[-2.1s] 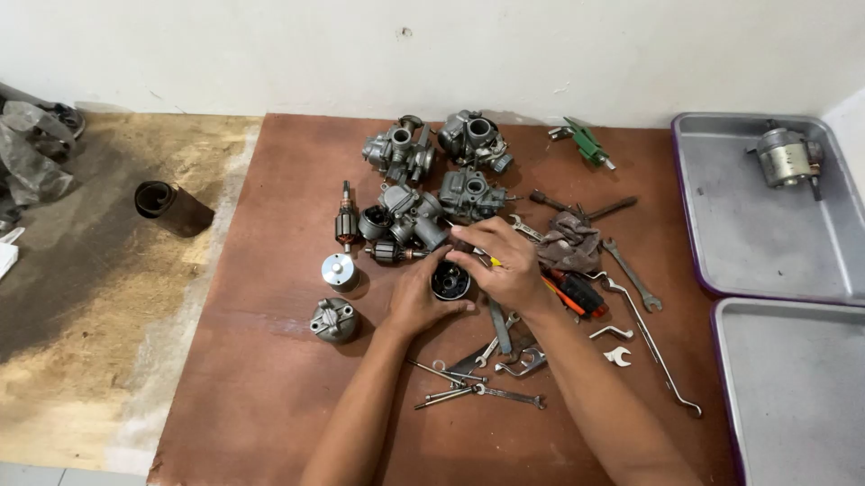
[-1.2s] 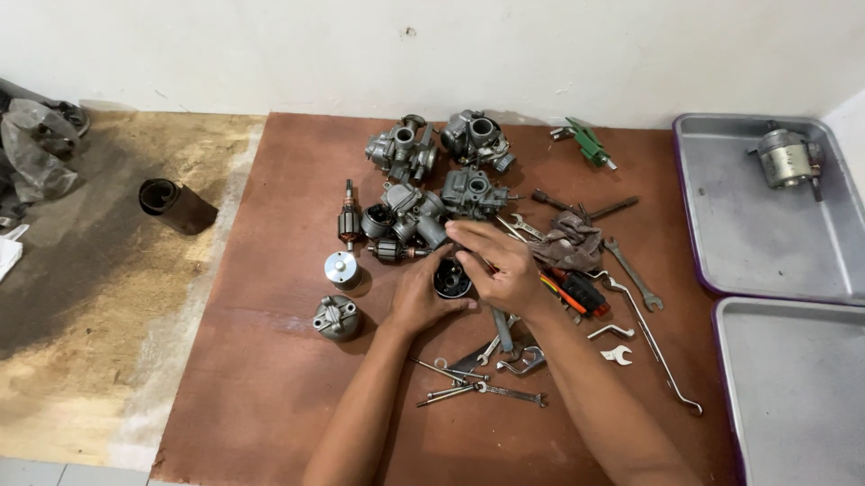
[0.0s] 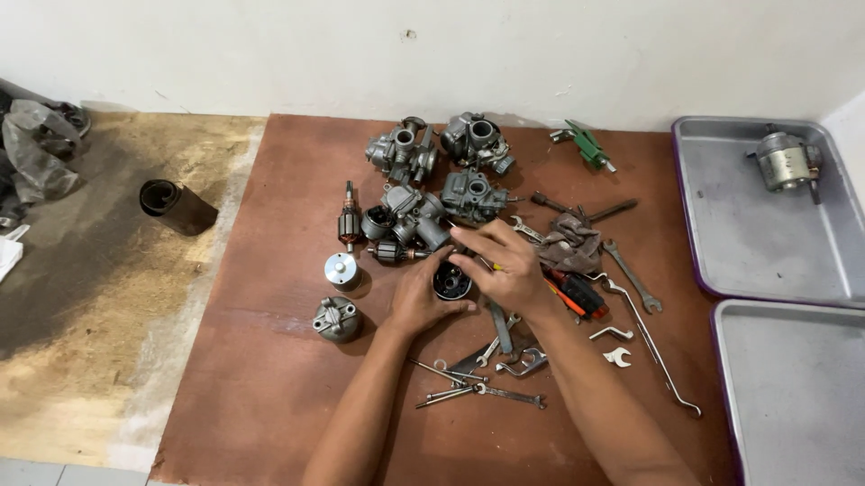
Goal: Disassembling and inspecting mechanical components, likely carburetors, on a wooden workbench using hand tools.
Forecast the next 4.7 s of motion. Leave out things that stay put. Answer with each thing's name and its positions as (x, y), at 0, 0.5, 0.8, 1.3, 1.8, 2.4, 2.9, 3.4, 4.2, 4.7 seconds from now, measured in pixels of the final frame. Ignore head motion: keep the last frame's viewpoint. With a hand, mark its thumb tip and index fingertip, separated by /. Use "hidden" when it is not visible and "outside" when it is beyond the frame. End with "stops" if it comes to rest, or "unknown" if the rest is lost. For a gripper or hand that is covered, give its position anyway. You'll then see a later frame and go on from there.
right hand: (457, 253)/(453, 231) (449, 263)/(448, 236) (453, 254)/(447, 226) (454, 253)/(453, 224) (449, 261)/(450, 233) (455, 254)/(444, 236) (454, 256)/(446, 236) (450, 256)/(448, 234) (450, 257)/(450, 239) (442, 262)/(436, 241)

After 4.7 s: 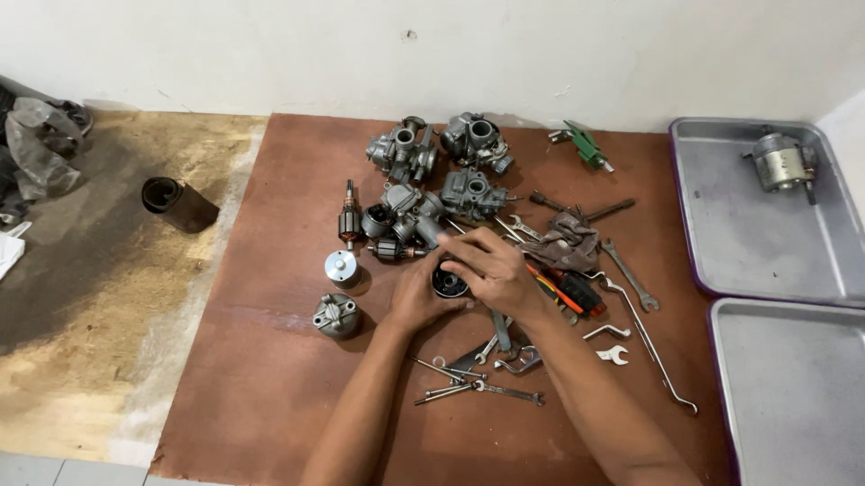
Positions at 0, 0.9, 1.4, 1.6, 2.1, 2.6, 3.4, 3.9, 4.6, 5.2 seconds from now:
small dark-handled screwdriver: (454, 253) (452, 256) (450, 258) (453, 255) (459, 251) (471, 249) (474, 277) (473, 273) (482, 261) (475, 263)
left hand: (471, 308)/(450, 245) (467, 306)/(447, 246) (469, 308)/(447, 248) (467, 305)/(448, 245) (468, 304)/(451, 246) (466, 304)/(448, 242) (452, 280)/(420, 230) (453, 266)/(421, 232) (470, 284)/(420, 224) (402, 247)/(442, 240)
right hand: (444, 260)/(438, 239) (460, 262)/(438, 244) (462, 261)/(452, 251) (465, 265)/(457, 245) (467, 261)/(460, 232) (473, 262)/(479, 239) (445, 298)/(460, 249) (454, 277)/(460, 258) (465, 264)/(467, 246) (469, 271)/(451, 252)

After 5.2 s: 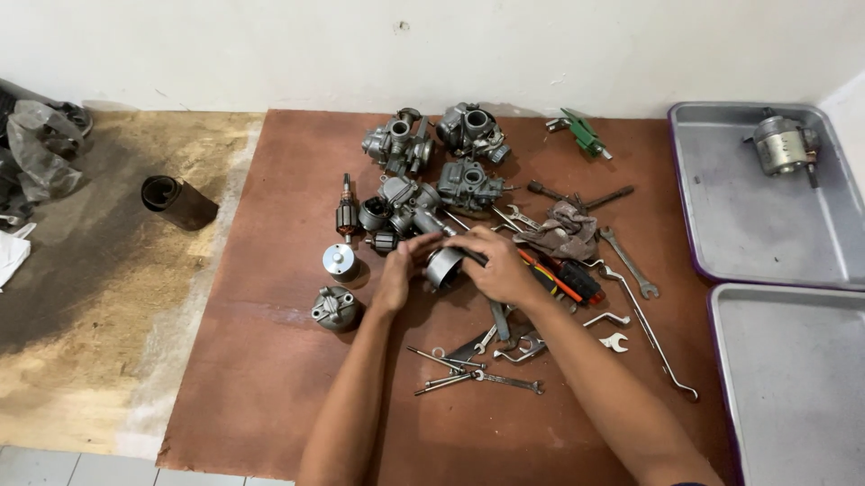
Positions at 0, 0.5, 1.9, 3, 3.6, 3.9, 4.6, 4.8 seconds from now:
round metal motor end cap with black interior: (442, 266) (407, 256) (426, 254) (436, 259) (437, 259) (417, 254) (416, 257) (416, 262)
small dark-handled screwdriver: (472, 254) (469, 239) (459, 271) (460, 283) (470, 292) (475, 289) (450, 282) hidden
left hand: (398, 239)/(439, 232) (375, 225)/(423, 236) (406, 231)/(425, 257) (428, 240)/(430, 266) (424, 243)/(433, 261) (393, 236)/(423, 238) (388, 234)/(418, 237) (406, 223)/(431, 227)
right hand: (465, 262)/(447, 243) (463, 248)/(457, 221) (465, 273)/(445, 261) (461, 291)/(452, 277) (467, 295)/(456, 281) (470, 292)/(470, 280) (424, 290)/(428, 227) (418, 284)/(417, 235)

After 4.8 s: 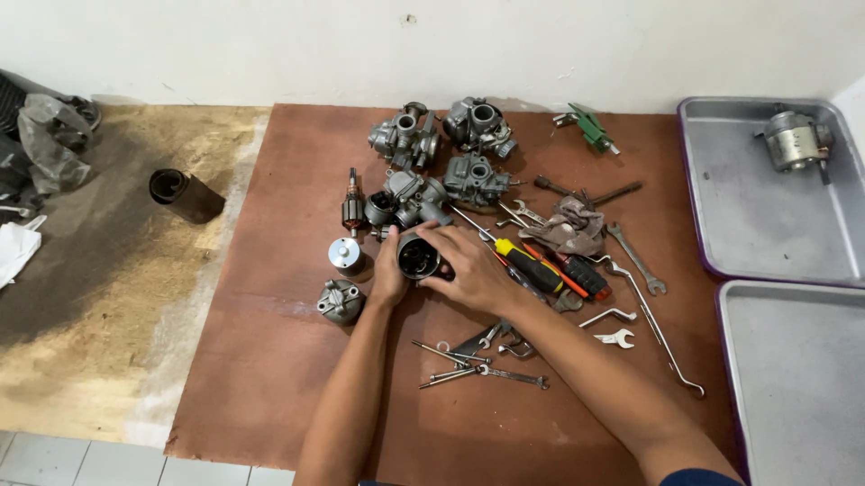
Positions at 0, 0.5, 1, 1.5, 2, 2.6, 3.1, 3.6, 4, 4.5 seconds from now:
round metal motor end cap with black interior: (419, 257) (431, 263) (440, 260) (434, 279) (432, 287) (430, 286) (440, 282) (402, 272) stops
left hand: (408, 217)/(434, 222) (375, 231)/(419, 211) (375, 232)/(434, 228) (377, 231)/(432, 231) (381, 231)/(435, 232) (381, 232)/(433, 232) (423, 257)/(452, 244) (459, 340)/(475, 306) (482, 361)/(489, 336) (481, 313)/(474, 306)
right hand: (420, 279)/(419, 230) (423, 289)/(433, 239) (430, 284)/(448, 239) (429, 311)/(438, 262) (438, 317)/(438, 267) (435, 317)/(433, 268) (440, 307)/(440, 272) (413, 260)/(404, 232) (375, 216)/(361, 184) (366, 215)/(357, 188)

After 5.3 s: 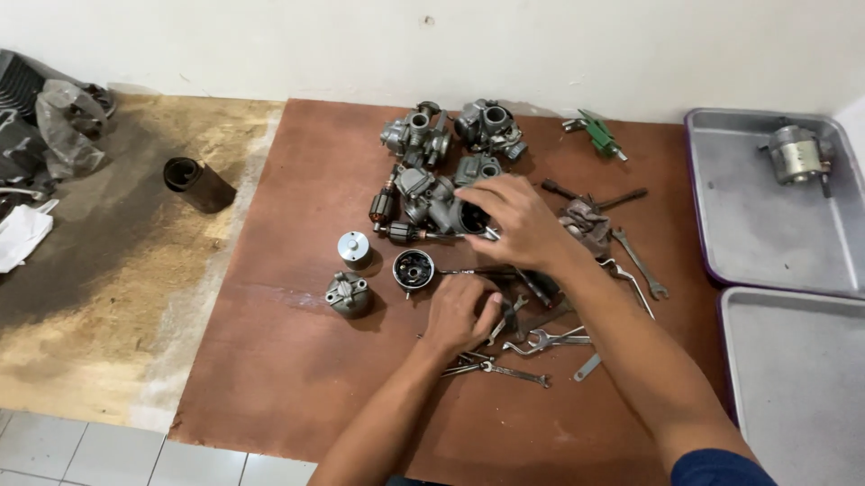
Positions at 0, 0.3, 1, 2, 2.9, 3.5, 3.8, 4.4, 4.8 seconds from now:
gray motor end housing with bolt lugs and brush plate: (470, 216) (505, 239) (498, 267) (490, 263) (492, 262) (493, 262) (493, 263) stops
left hand: (498, 296)/(496, 290) (489, 288)/(481, 277) (505, 286)/(485, 241) (499, 284)/(477, 241) stops
right hand: (465, 234)/(458, 191) (503, 257)/(499, 212) (498, 285)/(492, 252) (506, 252)/(501, 251) (511, 247)/(510, 248) (515, 252)/(513, 250) (517, 253)/(516, 250) (526, 247)/(526, 240) (526, 249)/(524, 243)

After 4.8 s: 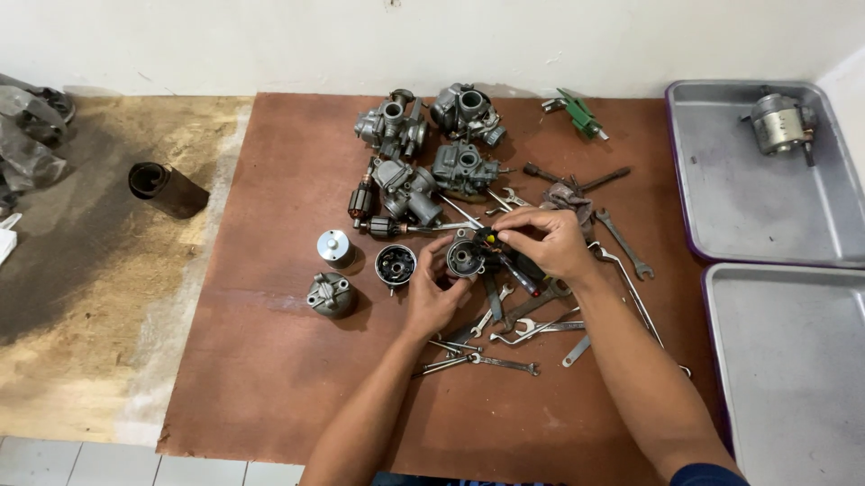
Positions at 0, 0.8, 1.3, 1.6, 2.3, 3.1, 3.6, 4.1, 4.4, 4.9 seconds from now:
right hand: (500, 236)/(498, 231) (494, 244)/(491, 228) (492, 244)/(490, 237) (494, 244)/(492, 239) (493, 245)/(493, 239) (495, 245)/(491, 228) (491, 249)/(482, 238) (485, 249)/(480, 245) (484, 251)/(481, 250) (489, 253)/(482, 234)

